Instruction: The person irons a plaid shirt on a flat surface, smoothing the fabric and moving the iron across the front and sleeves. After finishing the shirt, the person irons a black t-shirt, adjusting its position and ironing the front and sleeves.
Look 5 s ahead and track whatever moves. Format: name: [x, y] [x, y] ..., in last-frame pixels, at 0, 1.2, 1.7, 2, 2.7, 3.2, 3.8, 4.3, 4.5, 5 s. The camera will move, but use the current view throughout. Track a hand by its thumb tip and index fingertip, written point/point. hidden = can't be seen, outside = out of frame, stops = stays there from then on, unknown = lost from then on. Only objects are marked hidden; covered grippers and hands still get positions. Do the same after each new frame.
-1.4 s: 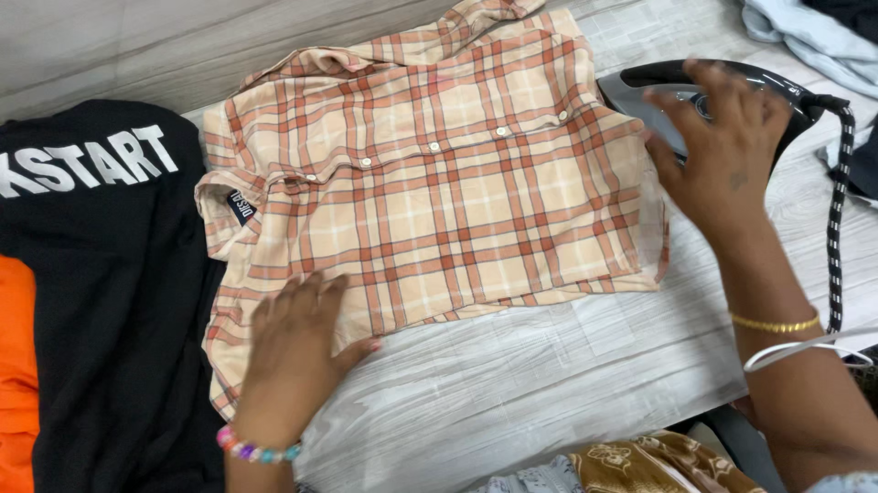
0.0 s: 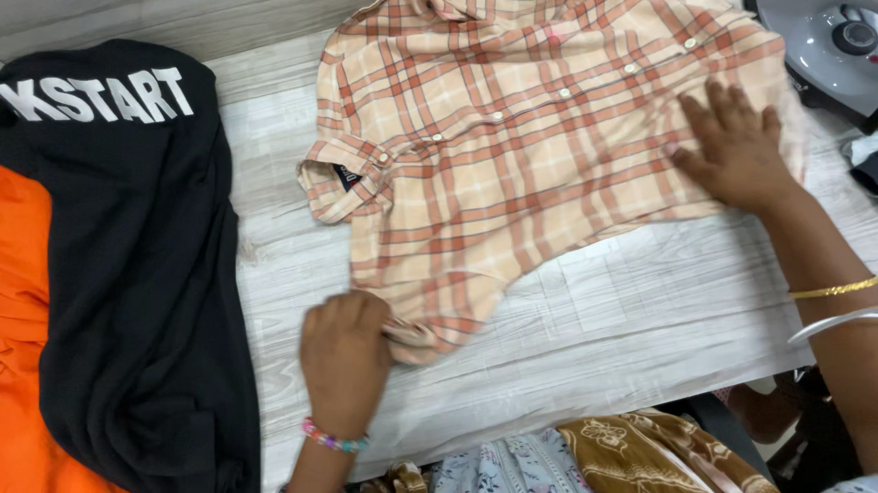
peach plaid shirt: [542, 137] [521, 183] [510, 211] [506, 193] [502, 170] [497, 177] stops
grey and black iron: [834, 48] [834, 48] [834, 48] [834, 48] [834, 48] [834, 48] [795, 92] [672, 189] [727, 181] [606, 201]
left hand: [375, 326]/[385, 318] [426, 320]/[362, 242] [434, 142]/[399, 95] [424, 110]/[390, 72] [482, 229]/[459, 171] [565, 315]/[548, 236] [602, 394]/[583, 296] [604, 404]/[583, 295] [604, 406]/[582, 297] [614, 423]/[606, 324]
right hand: [665, 152]/[683, 96] [444, 267]/[452, 185] [535, 99]/[552, 46] [546, 85]/[559, 36] [607, 186]/[616, 131] [815, 39]/outside [762, 60]/[802, 13] [620, 179]/[628, 133] [682, 155]/[703, 106] [588, 180]/[592, 118]

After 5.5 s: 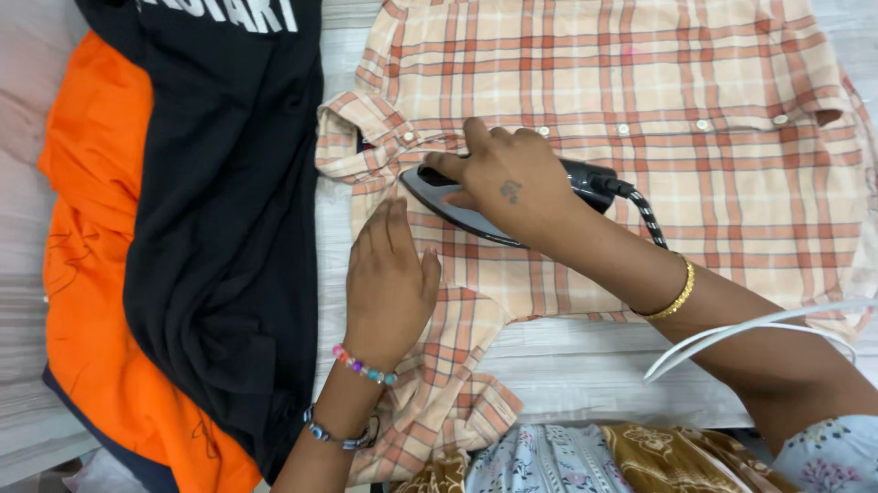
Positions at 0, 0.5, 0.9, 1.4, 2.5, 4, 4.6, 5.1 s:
grey and black iron: [494, 199] [597, 218] [732, 208] [819, 197] outside [645, 38] [717, 12] [772, 26]
left hand: [432, 251]/[400, 197] [464, 255]/[411, 199] [461, 252]/[408, 197] [507, 242]/[461, 176] [661, 208]/[613, 137] [437, 102]/[412, 66] [576, 59]/[546, 17] [578, 63]/[549, 19]
right hand: [446, 210]/[426, 159] [557, 230]/[545, 184] [705, 189]/[735, 138] [793, 167]/[832, 128] outside [599, 41]/outside [653, 20]/outside [715, 34]/outside

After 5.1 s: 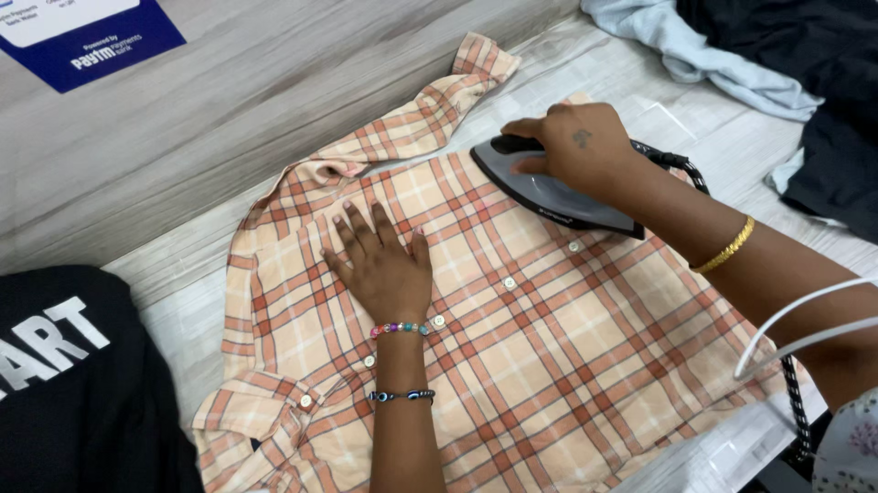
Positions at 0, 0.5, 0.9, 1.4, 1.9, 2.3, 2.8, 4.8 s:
peach plaid shirt: [494, 308] [494, 308] [494, 308] [494, 308] [529, 384] [534, 404] outside [326, 207]
grey and black iron: [560, 185] [591, 162] [628, 148] [718, 136] stops
left hand: [419, 232]/[372, 206] [417, 233]/[371, 206] [417, 239]/[370, 214] [418, 250]/[370, 225] [473, 373]/[414, 342] [429, 418]/[398, 321] outside [95, 365]/outside
right hand: [519, 169]/[514, 125] [556, 148]/[560, 105] [593, 118]/[607, 80] [632, 78]/[644, 41] [567, 231]/[550, 198] [619, 257]/[617, 233] outside/[636, 479] [627, 122]/[637, 109]

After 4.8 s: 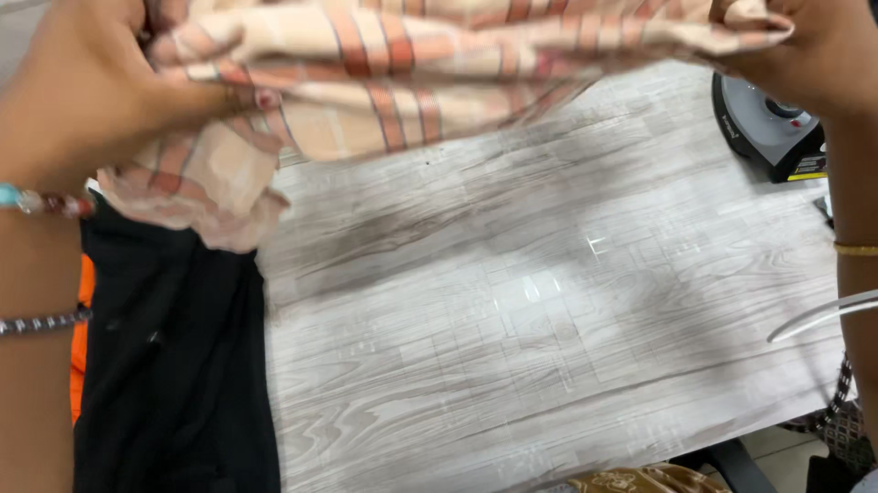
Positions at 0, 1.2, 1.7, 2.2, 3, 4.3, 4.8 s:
peach plaid shirt: [412, 75] [505, 315] [503, 312] [463, 205] [490, 191] [484, 195] [484, 195]
grey and black iron: [771, 120] [771, 120] [771, 120] [771, 120] [771, 120] [771, 120] [722, 153]
left hand: [269, 81]/outside [348, 276]/[350, 238] [296, 221]/[283, 218] [393, 182]/[352, 127] [447, 258]/[414, 200] [437, 283]/[404, 233] [437, 293]/[405, 245]
right hand: [688, 48]/[701, 39] [588, 188]/[574, 174] [593, 155]/[595, 159] [547, 139]/[569, 67] [592, 216]/[601, 160] [606, 222]/[623, 175] unknown

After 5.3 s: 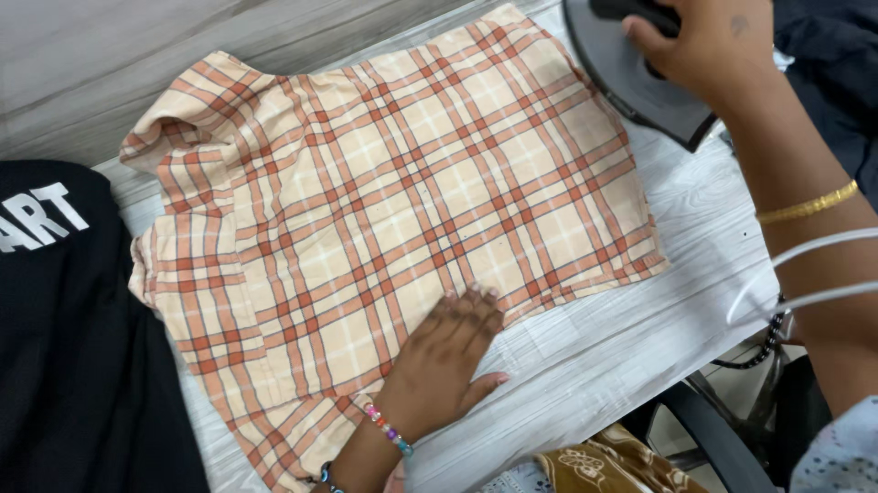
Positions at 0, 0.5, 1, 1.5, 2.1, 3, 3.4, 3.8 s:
grey and black iron: [594, 165] [551, 216] [595, 199] [633, 194] [642, 213] [446, 251] [447, 254] [458, 244]
left hand: [507, 373]/[494, 306] [526, 403]/[525, 341] [520, 402]/[523, 341] [519, 399]/[524, 340] [539, 422]/[532, 346] [546, 433]/[553, 363] [543, 433]/[548, 364] [363, 355]/[339, 321]

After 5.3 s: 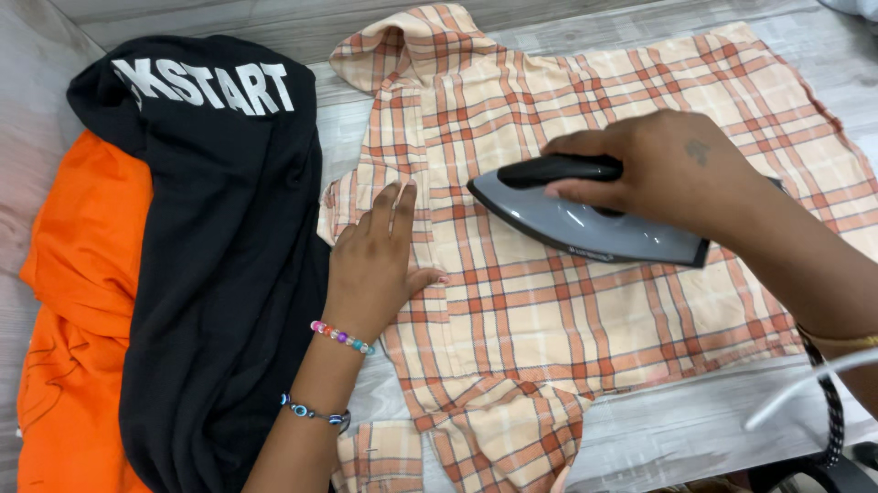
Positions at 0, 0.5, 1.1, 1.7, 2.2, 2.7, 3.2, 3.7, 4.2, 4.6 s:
grey and black iron: [590, 210] [572, 171] [587, 156] [543, 134] [537, 132] [562, 124] [586, 135] [598, 133] [629, 133] [659, 112]
left hand: [443, 282]/[408, 191] [445, 286]/[417, 197] [445, 282]/[416, 197] [467, 213]/[417, 124] [470, 193]/[416, 133] [465, 193]/[411, 135] [442, 170]/[411, 133] [441, 167]/[410, 131] [438, 169]/[407, 132] [491, 96]/[474, 72]
right hand: [551, 207]/[552, 158] [533, 159]/[536, 114] [551, 133]/[559, 92] [502, 122]/[507, 83] [495, 117]/[500, 83] [521, 101]/[533, 68] [551, 120]/[557, 80] [565, 112]/[571, 71] [601, 103]/[610, 73] [630, 80]/[642, 49]

